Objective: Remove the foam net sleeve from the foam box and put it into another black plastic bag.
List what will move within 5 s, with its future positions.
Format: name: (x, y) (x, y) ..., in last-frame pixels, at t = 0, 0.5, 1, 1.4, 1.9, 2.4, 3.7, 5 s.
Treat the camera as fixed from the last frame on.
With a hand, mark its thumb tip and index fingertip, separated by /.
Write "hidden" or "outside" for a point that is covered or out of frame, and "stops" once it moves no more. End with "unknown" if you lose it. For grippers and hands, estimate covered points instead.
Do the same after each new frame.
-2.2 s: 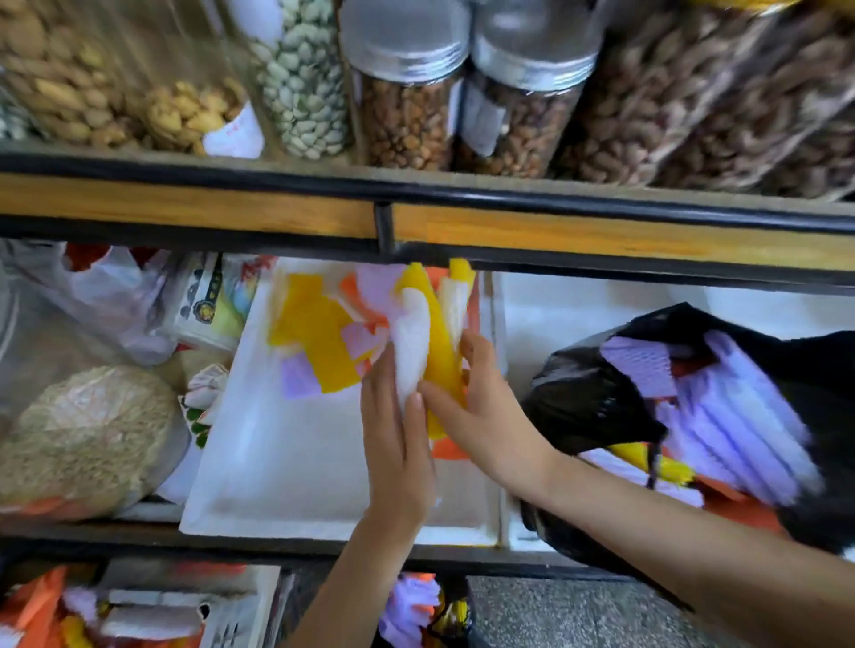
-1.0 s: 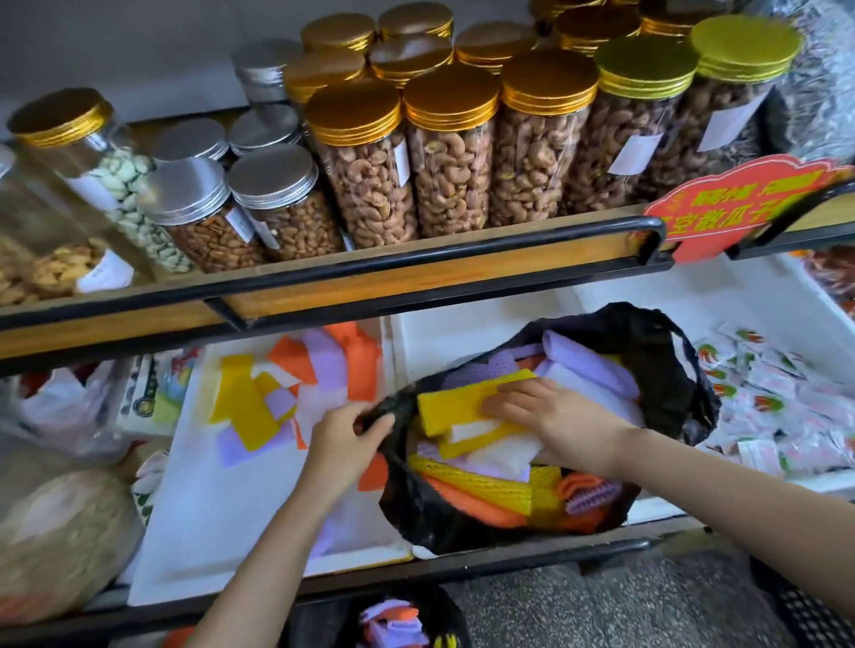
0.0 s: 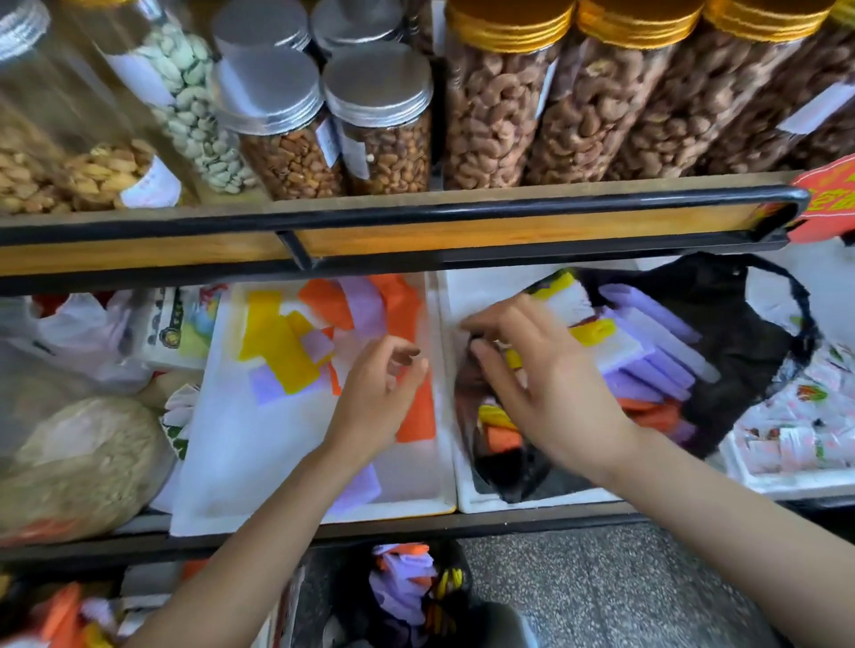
purple foam net sleeve: (355, 490) (355, 490) (315, 459) (295, 464) (244, 465) (213, 479) (238, 457) (242, 413)
orange foam net sleeve: (417, 408) (417, 408) (417, 408) (349, 431) (269, 454) (235, 455) (215, 410) (236, 382)
yellow foam net sleeve: (287, 354) (287, 354) (287, 354) (287, 354) (287, 354) (270, 381) (258, 414) (272, 382)
white foam net sleeve: (347, 358) (347, 358) (347, 358) (347, 358) (347, 358) (347, 358) (347, 358) (316, 366)
orange foam net sleeve: (334, 374) (334, 374) (334, 374) (334, 374) (334, 374) (334, 374) (334, 374) (301, 368)
left hand: (421, 359)/(421, 356) (336, 471)/(320, 465) (310, 462)/(299, 463) (290, 459)/(286, 467) (267, 458)/(264, 457) (232, 459)/(230, 452) (244, 423)/(246, 409) (280, 398)/(259, 380)
right hand: (482, 334)/(469, 320) (404, 424)/(409, 387) (392, 435)/(415, 399) (353, 439)/(364, 420) (303, 385)/(331, 368) (292, 379)/(316, 347) (275, 427)/(280, 421) (314, 417)/(330, 384)

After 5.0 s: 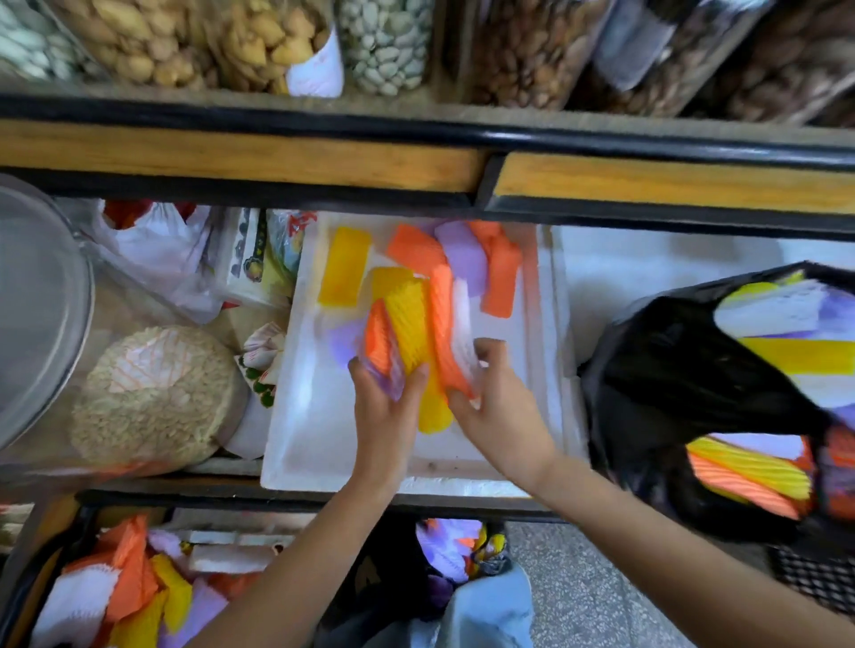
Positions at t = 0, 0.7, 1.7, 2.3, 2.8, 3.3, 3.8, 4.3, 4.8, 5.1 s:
black plastic bag: (721, 408) (721, 408) (660, 364) (656, 352) (691, 381) stops
purple foam net sleeve: (385, 374) outside hidden hidden hidden hidden hidden hidden hidden hidden
orange foam net sleeve: (378, 337) outside (743, 455) hidden hidden hidden hidden hidden hidden hidden
yellow foam net sleeve: (414, 341) outside (744, 429) hidden hidden hidden hidden hidden hidden hidden
white foam net sleeve: (462, 327) outside (748, 374) (693, 314) (800, 316) hidden hidden hidden hidden hidden
orange foam net sleeve: (445, 327) outside (699, 402) hidden hidden hidden hidden hidden hidden hidden
purple foam net sleeve: (346, 341) (346, 341) (346, 341) (346, 341) (346, 341) (346, 341) (346, 341) (353, 335) (280, 329) (256, 336)
yellow foam net sleeve: (390, 282) (390, 282) (390, 282) (390, 282) (390, 282) (390, 282) (396, 302) (393, 316) (328, 330) (301, 334)
left hand: (429, 362)/(397, 337) outside (696, 371)/(713, 372) (690, 331)/(706, 326) (505, 363)/(512, 344) (340, 356)/(343, 328) (360, 350)/(358, 309) (365, 357)/(345, 356) (310, 356)/(302, 362) (286, 362)/(278, 365)
right hand: (454, 385)/(471, 350) outside (785, 444)/(746, 371) (696, 393)/(678, 314) (614, 306)/(594, 293) (406, 350)/(404, 302) (409, 329)/(404, 315) (407, 355)/(400, 334) (384, 341)/(378, 317) (351, 314)/(348, 284)

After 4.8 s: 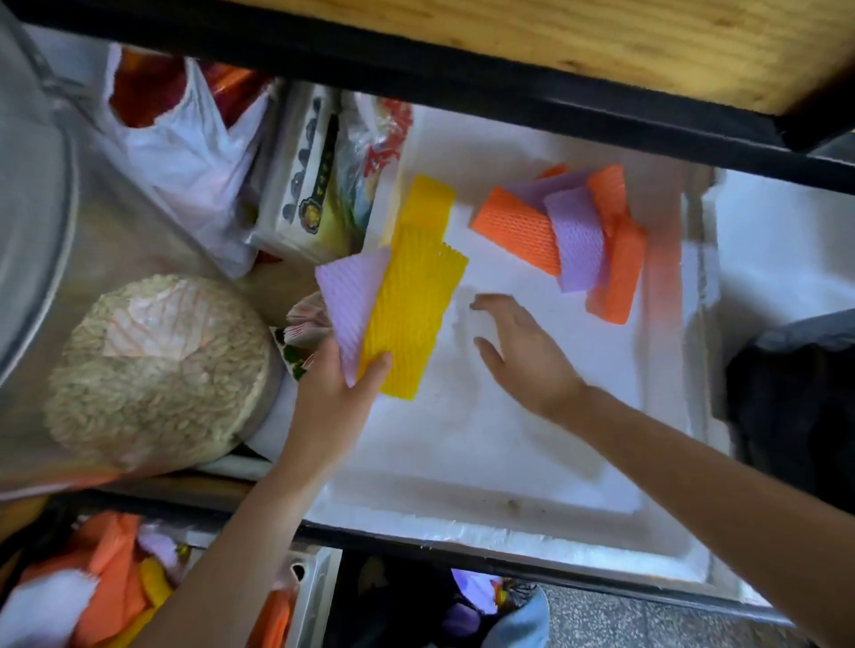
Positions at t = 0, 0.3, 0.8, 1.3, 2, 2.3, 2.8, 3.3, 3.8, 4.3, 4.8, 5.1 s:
black plastic bag: (795, 414) (795, 414) (795, 414) (795, 414) (795, 414) (795, 414) (795, 414) (795, 414) (795, 414) (795, 414) (795, 414) (758, 420)
purple foam net sleeve: (350, 305) (317, 312) (331, 300) (401, 292) (438, 330) (428, 327) (399, 299) (395, 287) (399, 313) (636, 313) hidden hidden
yellow foam net sleeve: (412, 314) (376, 316) (384, 307) (449, 305) (513, 326) (503, 323) (484, 285) (483, 266) (484, 290) (667, 313) hidden hidden
yellow foam net sleeve: (426, 207) (426, 207) (448, 287) (466, 405) (479, 356) (467, 351) (445, 321) (424, 291) (428, 311) (688, 343) hidden hidden
orange foam net sleeve: (617, 271) (617, 271) (617, 271) (617, 271) (617, 271) (627, 249) (552, 349) (460, 329) (463, 352) (707, 347) hidden hidden
orange foam net sleeve: (608, 194) (608, 194) (608, 194) (608, 194) (608, 194) (608, 194) (608, 194) (608, 194) (531, 296) (665, 299) hidden outside
left hand: (392, 351)/(367, 352) (357, 354)/(339, 355) (374, 340)/(349, 320) (428, 338)/(403, 323) (480, 358)/(451, 353) (461, 357)/(437, 358) (445, 329)/(415, 315) (459, 326)/(422, 315) (459, 347)/(423, 337) (660, 361)/(671, 386) unknown
right hand: (478, 337)/(471, 304) (426, 293)/(424, 253) (450, 345)/(455, 339) (486, 404)/(498, 369) (539, 350)/(559, 320) (588, 294)/(624, 260) (556, 367)/(549, 329) (487, 349)/(492, 309) (551, 318)/(560, 307) (706, 392)/(720, 322) unknown

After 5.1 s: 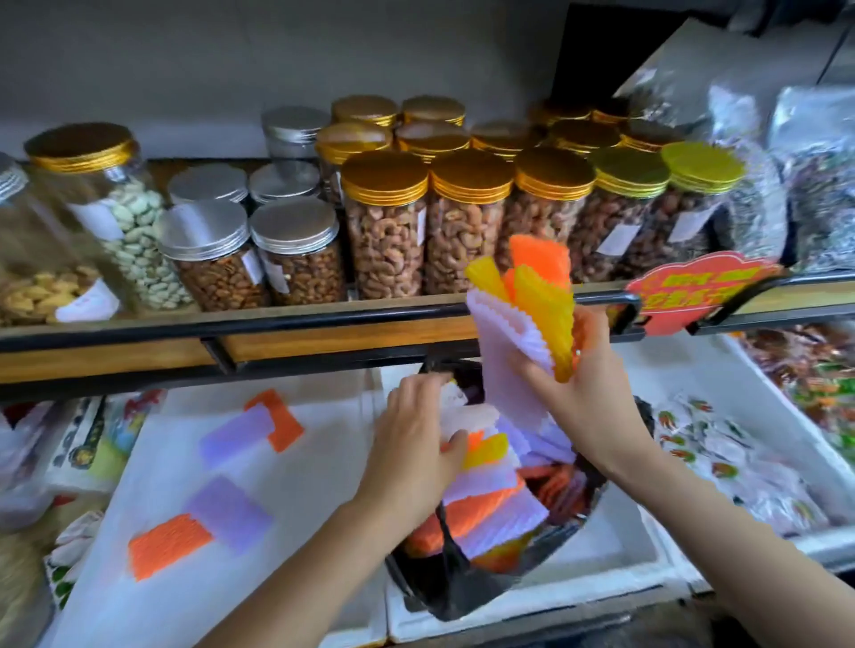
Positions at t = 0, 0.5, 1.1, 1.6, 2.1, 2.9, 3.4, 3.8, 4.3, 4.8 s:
black plastic bag: (514, 494) (495, 484) (494, 480) (510, 481) stops
purple foam net sleeve: (510, 354) (532, 459) (512, 426) hidden hidden hidden hidden hidden hidden hidden
yellow foam net sleeve: (548, 314) (493, 422) hidden hidden hidden hidden hidden hidden hidden hidden
orange foam net sleeve: (540, 261) (482, 407) (495, 377) hidden hidden hidden hidden hidden hidden hidden
orange foam net sleeve: (168, 545) (168, 545) (168, 545) (168, 545) (168, 545) (203, 519) (168, 488) (155, 500) (152, 506) (164, 509)
purple foam net sleeve: (228, 513) (228, 513) (228, 513) (228, 513) (228, 513) (257, 494) (162, 531) (152, 545) (158, 547) (144, 557)
purple foam net sleeve: (236, 434) (236, 434) (236, 434) (236, 434) (236, 434) (236, 434) (236, 434) (236, 442) (224, 485) (176, 555)
orange foam net sleeve: (278, 420) (278, 420) (278, 420) (278, 420) (278, 420) (278, 420) (278, 420) (278, 420) (278, 420) (252, 497)
left hand: (456, 426)/(448, 374) (371, 440)/(376, 454) (382, 406)/(392, 412) (360, 432)/(359, 444) (148, 580)/(154, 552) (185, 516)/(180, 527) (169, 530)/(158, 533) (162, 540)/(149, 547) (164, 542)/(153, 546) (178, 550)/(166, 551)
right hand: (511, 360)/(550, 321) (518, 440)/(503, 391) (524, 402)/(507, 373) (402, 382)/(393, 365) (256, 507)/(247, 476) (267, 498)/(282, 484) (233, 485)/(235, 456) (250, 460)/(242, 449) (231, 488)/(238, 463) (229, 520)/(224, 499)

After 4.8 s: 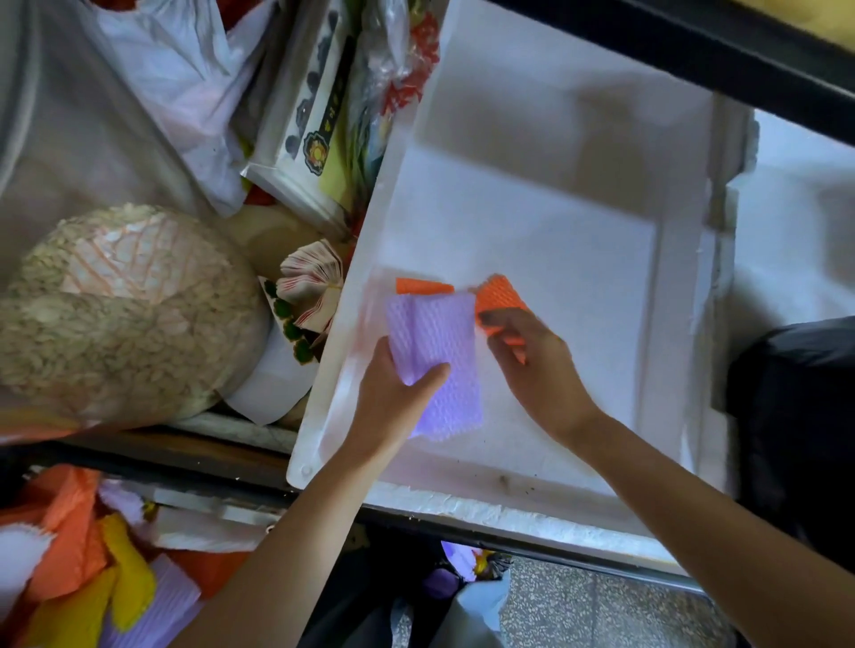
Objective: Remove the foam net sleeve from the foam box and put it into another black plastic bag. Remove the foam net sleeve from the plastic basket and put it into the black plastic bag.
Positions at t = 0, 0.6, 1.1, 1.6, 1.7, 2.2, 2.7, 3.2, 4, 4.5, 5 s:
black plastic bag: (795, 428) (795, 428) (795, 428) (832, 417) (783, 392) (783, 387) (758, 398) (720, 385) (516, 509) (436, 615) (455, 600)
orange foam net sleeve: (423, 287) (433, 277) outside hidden outside outside outside outside hidden hidden hidden
purple foam net sleeve: (407, 347) (432, 338) outside hidden outside outside outside outside hidden hidden hidden
purple foam net sleeve: (445, 361) (471, 351) outside hidden outside outside outside outside hidden outside outside
orange foam net sleeve: (501, 307) (524, 333) outside outside outside outside outside outside outside outside outside
left hand: (452, 358)/(419, 342) (473, 361)/(438, 341) outside outside outside outside outside outside unknown
right hand: (501, 338)/(495, 306) (539, 372)/(549, 338) outside unknown

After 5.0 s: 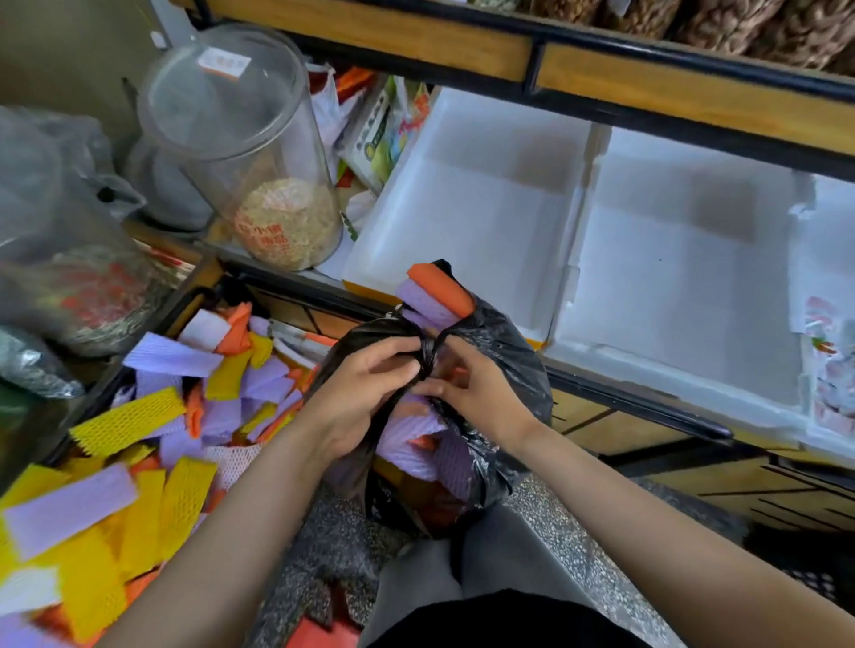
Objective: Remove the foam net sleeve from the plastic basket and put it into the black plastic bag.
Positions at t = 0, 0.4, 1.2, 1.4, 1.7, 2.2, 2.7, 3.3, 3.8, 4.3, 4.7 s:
black plastic bag: (430, 414) (431, 407) (467, 384) (482, 397) (489, 479) (496, 470) (546, 464) (568, 471) (489, 472) (462, 443) (532, 476)
purple foam net sleeve: (425, 305) (439, 310) (404, 335) (425, 342) (463, 380) (480, 380) (540, 399) (515, 442) (455, 445) (443, 403) (499, 403)
orange foam net sleeve: (441, 289) (456, 293) (424, 315) (443, 324) (480, 369) (495, 369) (559, 390) (513, 424) (452, 424) (443, 385) (508, 386)
left hand: (415, 365)/(428, 346) (436, 385)/(450, 377) (360, 385)/(376, 382) (385, 386)/(395, 389) (420, 398)/(430, 397) (437, 395)/(445, 410) (511, 405)/(526, 423) (564, 468)/(574, 472) (473, 466)/(478, 461) (418, 388)/(407, 388) (487, 399)/(501, 404)
right hand: (425, 382)/(426, 328) (430, 399)/(436, 386) (485, 395)/(484, 402) (491, 392)/(494, 404) (492, 449)/(492, 438) (557, 428)/(531, 419) (569, 465)/(575, 487) (555, 471)/(538, 446) (502, 464)/(504, 463) (478, 438)/(496, 443) (491, 419)/(516, 397)

